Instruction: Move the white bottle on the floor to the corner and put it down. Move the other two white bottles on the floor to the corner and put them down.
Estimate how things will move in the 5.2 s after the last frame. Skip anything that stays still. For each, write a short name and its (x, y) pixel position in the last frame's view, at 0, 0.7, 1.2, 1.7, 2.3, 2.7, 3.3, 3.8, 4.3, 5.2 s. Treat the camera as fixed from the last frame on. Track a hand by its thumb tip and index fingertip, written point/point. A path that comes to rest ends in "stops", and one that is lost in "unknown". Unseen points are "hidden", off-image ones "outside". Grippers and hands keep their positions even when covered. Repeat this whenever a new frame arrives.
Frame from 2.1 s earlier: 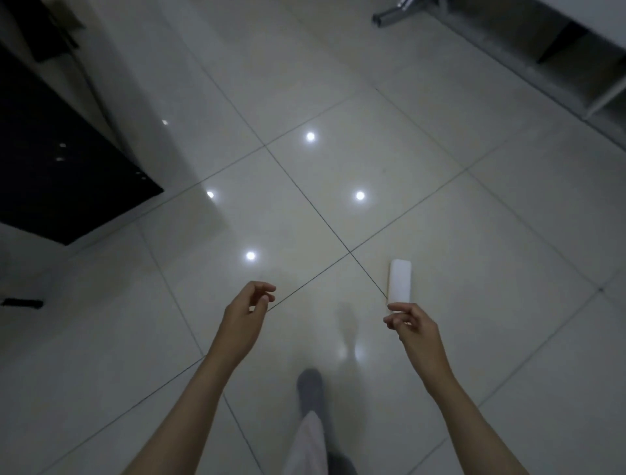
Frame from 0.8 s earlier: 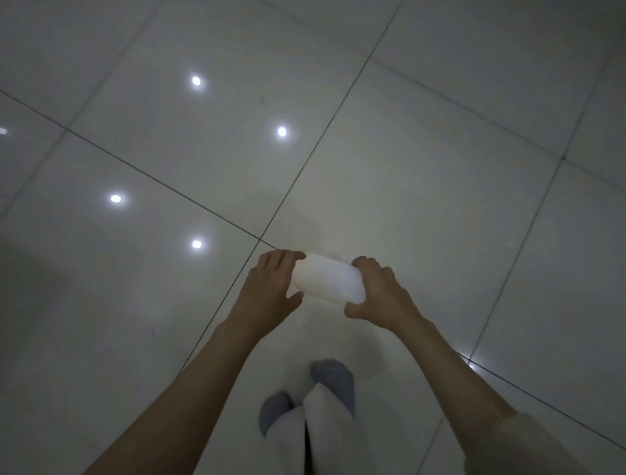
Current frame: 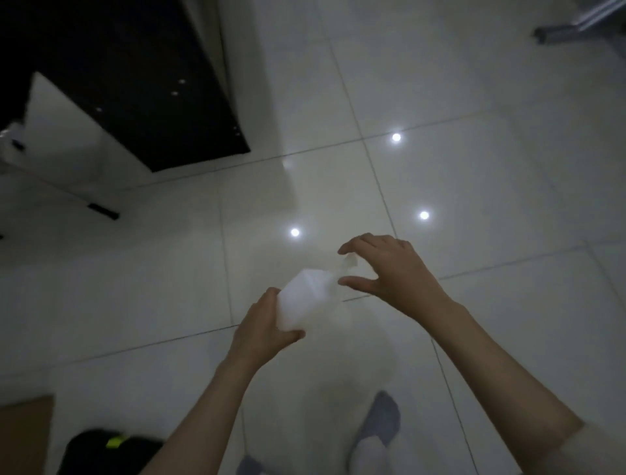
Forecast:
white pump bottle with amber residue: (305, 298) outside outside outside outside outside stops
left hand: (297, 332)/(275, 301) outside outside outside outside outside outside unknown
right hand: (331, 282)/(329, 257) outside outside outside outside outside outside unknown

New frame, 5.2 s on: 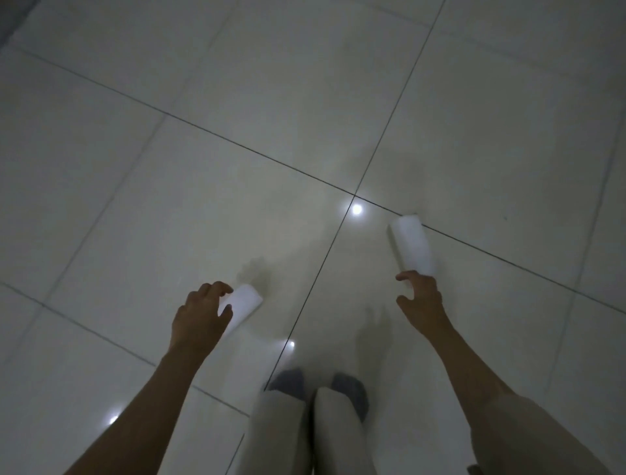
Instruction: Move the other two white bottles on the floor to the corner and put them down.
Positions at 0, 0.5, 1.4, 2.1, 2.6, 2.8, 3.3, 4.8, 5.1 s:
white pump bottle: (238, 306) (231, 310) (257, 290) hidden hidden hidden hidden hidden hidden
translucent whitish pump bottle: (412, 246) (394, 238) (346, 279) hidden hidden hidden hidden hidden hidden
left hand: (229, 306)/(228, 289) (266, 312)/(264, 283) (271, 295)/(241, 281) unknown
right hand: (401, 298)/(398, 277) (401, 271)/(396, 240) (345, 294)/(353, 266) unknown

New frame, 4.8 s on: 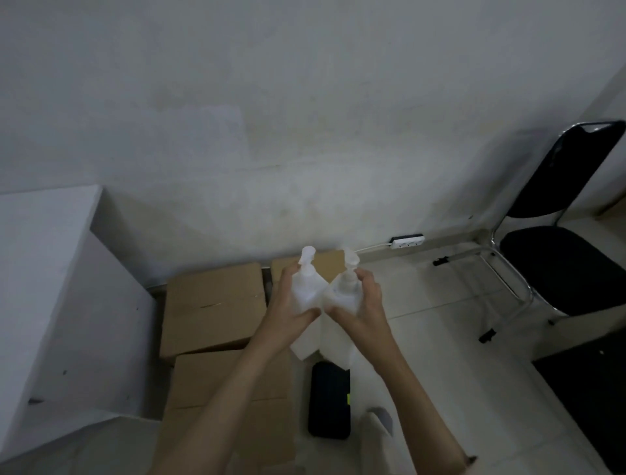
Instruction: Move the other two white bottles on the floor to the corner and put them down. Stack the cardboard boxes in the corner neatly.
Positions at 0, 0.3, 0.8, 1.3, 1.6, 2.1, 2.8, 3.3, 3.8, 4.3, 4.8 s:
white pump bottle: (307, 309) (345, 281) (343, 296) (316, 332) (308, 355) (305, 369) stops
translucent whitish pump bottle: (341, 315) (369, 273) (369, 289) (370, 326) (355, 350) (351, 345) stops
printed cardboard box with dark seam: (227, 406) (227, 406) (227, 406) (227, 406) (227, 406) (227, 406) (227, 406) (234, 403) (226, 402) (211, 371) (218, 303)
left hand: (330, 302)/(309, 256) (359, 264)/(325, 236) (354, 287)/(332, 280) (325, 329)/(305, 323) (316, 353)/(305, 347) (312, 370)/(297, 361) (268, 367)/(264, 353) (208, 410)/(161, 428) (192, 408)/(146, 429) (158, 357)/(108, 377) (184, 322)/(150, 318)
right hand: (327, 305)/(345, 273) (362, 251)/(365, 245) (375, 274)/(377, 266) (373, 318)/(372, 316) (363, 344)/(361, 347) (354, 349)/(355, 342) (299, 355)/(298, 345) (280, 380)/(281, 373) (276, 368)/(279, 356) (279, 332)/(282, 317) (266, 295)/(272, 279)

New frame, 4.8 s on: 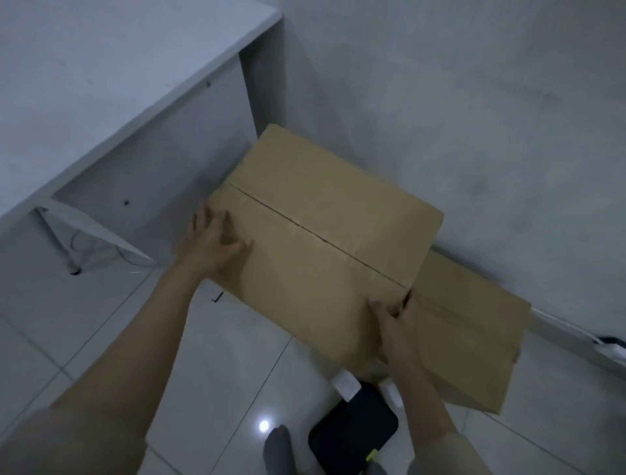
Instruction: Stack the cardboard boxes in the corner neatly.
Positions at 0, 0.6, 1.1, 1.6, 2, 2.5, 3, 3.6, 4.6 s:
printed cardboard box with dark seam: (313, 243) (312, 205) (320, 185) (321, 186) (310, 182) (323, 199) stops
cardboard box with brown tape: (465, 328) (465, 328) (465, 328) (465, 328) (465, 328) (465, 328) (446, 317) (483, 304) outside
left hand: (252, 241)/(225, 207) (316, 252)/(280, 196) (323, 218)/(290, 167) (323, 217)/(288, 167) (320, 220)/(319, 198) (409, 297)/(410, 281) (416, 314)/(370, 290) (426, 297)/(393, 275) outside
right hand: (370, 291)/(395, 273) (386, 222)/(398, 227) (391, 199)/(403, 203) (390, 199)/(405, 204) (396, 217)/(394, 223) (502, 348)/(514, 346) (496, 360)/(514, 362) (566, 360)/(578, 350) unknown

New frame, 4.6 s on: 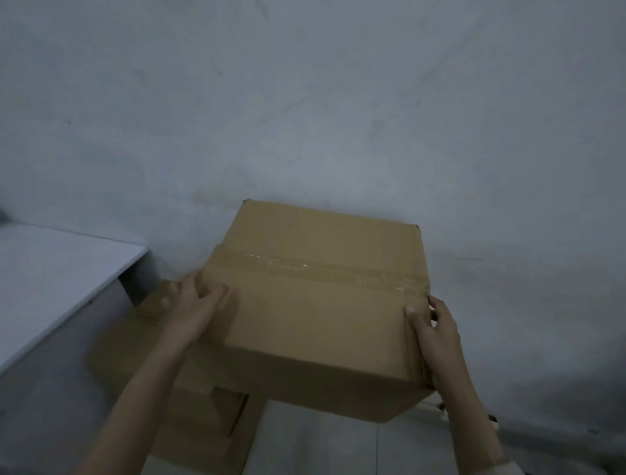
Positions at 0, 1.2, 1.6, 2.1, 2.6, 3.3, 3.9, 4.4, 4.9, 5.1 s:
printed cardboard box with dark seam: (156, 357) (156, 357) (156, 357) (208, 393) (210, 372) (187, 383) (181, 375) stops
cardboard box with brown tape: (318, 299) (147, 282) (139, 288) (197, 295) (207, 252) (230, 227) (254, 237) stops
cardboard box with clear tape: (210, 441) (210, 441) (210, 441) (210, 441) (210, 441) (210, 441) (185, 446) (188, 441) (198, 433) (199, 432)
left hand: (218, 281)/(195, 268) (83, 284)/(93, 262) (49, 344)/(53, 325) (105, 367)/(102, 353) (109, 356)/(98, 345) (104, 368)/(95, 346) (145, 432)/(121, 407) (144, 423)/(124, 402) (141, 415)/(126, 398) (143, 414)/(127, 400)
right hand: (407, 305)/(416, 290) (208, 278)/(229, 272) (196, 356)/(216, 356) (188, 395)/(226, 376) (187, 393)/(213, 374) (188, 394)/(217, 372) (198, 456)/(234, 426) (203, 448)/(223, 430) (213, 437)/(229, 428) (212, 437)/(231, 426)

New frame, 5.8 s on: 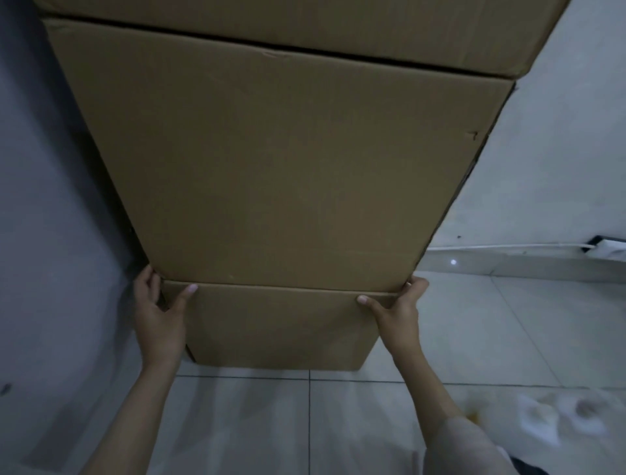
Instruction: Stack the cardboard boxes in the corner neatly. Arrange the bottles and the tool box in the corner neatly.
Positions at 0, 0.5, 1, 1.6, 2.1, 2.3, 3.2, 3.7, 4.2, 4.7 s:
white pump bottle with amber residue: (528, 419) (528, 419) (528, 419) (502, 384) (409, 287) (407, 287) (409, 258) stops
white pump bottle: hidden (451, 473) (451, 473) (451, 473) (451, 473) (451, 473) (451, 473) (451, 473) (451, 473) (457, 449)
translucent whitish pump bottle: (580, 413) (580, 413) (580, 413) (571, 416) (493, 354) (454, 329) (392, 304) (382, 284) (385, 292) (385, 292)
cardboard box with clear tape: (279, 326) (303, 330) stops
left hand: (192, 286)/(153, 266) (355, 342)/(360, 321) (544, 410)/(550, 385) (492, 386)/(476, 356) (409, 294)/(388, 274) (400, 301)/(386, 274) (381, 299)/(379, 319) (374, 284)/(369, 308) (429, 351)/(427, 350) (487, 423)/(451, 412)
right hand: (362, 296)/(397, 278) (475, 333)/(471, 307) outside (557, 420)/(587, 407) (483, 360)/(496, 339) (446, 334)/(455, 310) (400, 295)/(390, 288) (419, 312)/(403, 300) (510, 407)/(489, 389) (488, 429)/(477, 431)

